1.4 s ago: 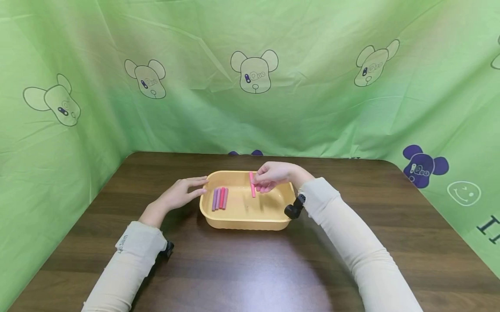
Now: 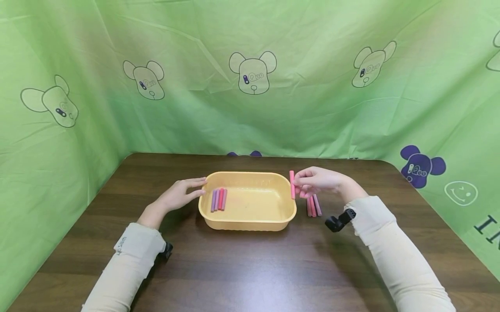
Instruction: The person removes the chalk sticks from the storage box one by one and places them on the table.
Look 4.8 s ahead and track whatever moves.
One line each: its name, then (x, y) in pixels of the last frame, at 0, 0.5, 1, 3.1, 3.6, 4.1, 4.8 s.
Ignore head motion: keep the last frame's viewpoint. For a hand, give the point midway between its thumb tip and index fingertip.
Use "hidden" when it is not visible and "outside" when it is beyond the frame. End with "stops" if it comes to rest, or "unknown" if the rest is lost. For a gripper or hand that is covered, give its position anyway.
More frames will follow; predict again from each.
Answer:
bright pink chalk stick: (292, 185) (309, 188) (319, 191) (319, 205) stops
right hand: (308, 187) (323, 189) (334, 192) (334, 205) (324, 190) (300, 182) (269, 179)

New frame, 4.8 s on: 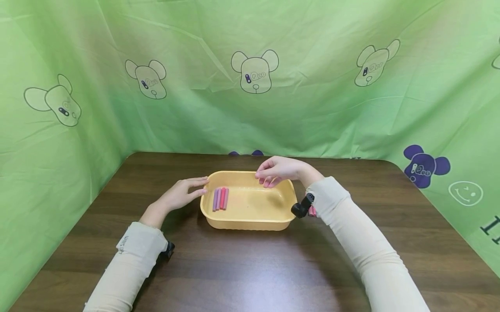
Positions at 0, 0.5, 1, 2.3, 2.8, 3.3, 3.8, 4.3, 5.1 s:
dusty pink chalk stick: (226, 199) (226, 199) (226, 199) (225, 199) (227, 199) (232, 196) (239, 192) (249, 187) (270, 186)
right hand: (270, 178) (255, 184) (246, 190) (240, 199) (241, 199) (246, 197) (253, 191) (263, 188) (285, 187)

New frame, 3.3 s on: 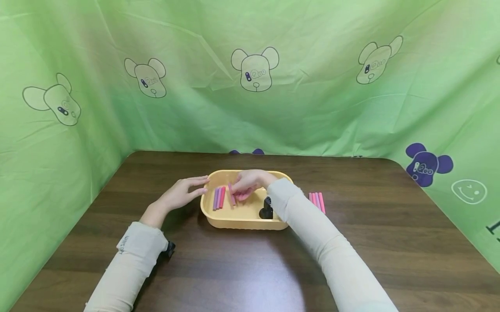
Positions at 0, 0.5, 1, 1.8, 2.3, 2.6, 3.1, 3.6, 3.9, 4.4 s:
dusty pink chalk stick: (232, 195) (239, 191) (249, 187) (271, 185) (290, 186) (299, 186) (318, 189) (327, 196) (329, 201) (327, 202)
right hand: (246, 196) (254, 190) (264, 187) (286, 186) (305, 188) (315, 188) (332, 191) (342, 198) (343, 203) (342, 205)

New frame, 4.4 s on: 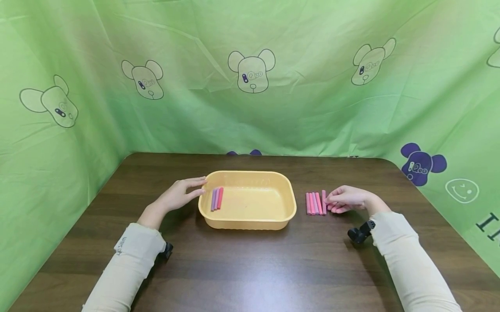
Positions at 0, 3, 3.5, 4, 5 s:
right hand: (339, 204) (251, 187) (240, 193) (236, 198) (235, 199)

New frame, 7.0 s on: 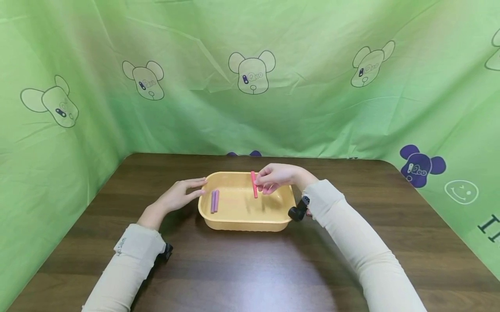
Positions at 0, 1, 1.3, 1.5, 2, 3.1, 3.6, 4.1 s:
coral red chalk stick: (255, 185) (276, 185) (285, 185) (290, 186) (302, 189) (328, 201) stops
right hand: (269, 186) (291, 187) (300, 188) (305, 189) (317, 191) (342, 202) (342, 204) (341, 207)

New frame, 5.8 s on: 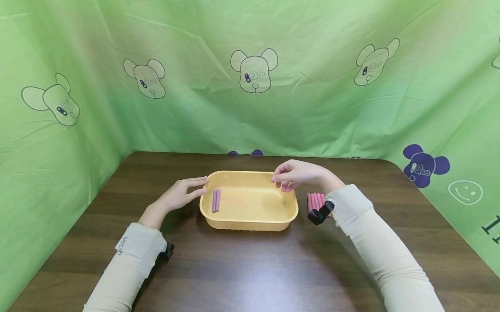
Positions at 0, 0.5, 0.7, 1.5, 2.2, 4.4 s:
right hand: (286, 182) (267, 181) (261, 183) (241, 192) (234, 197) (232, 199)

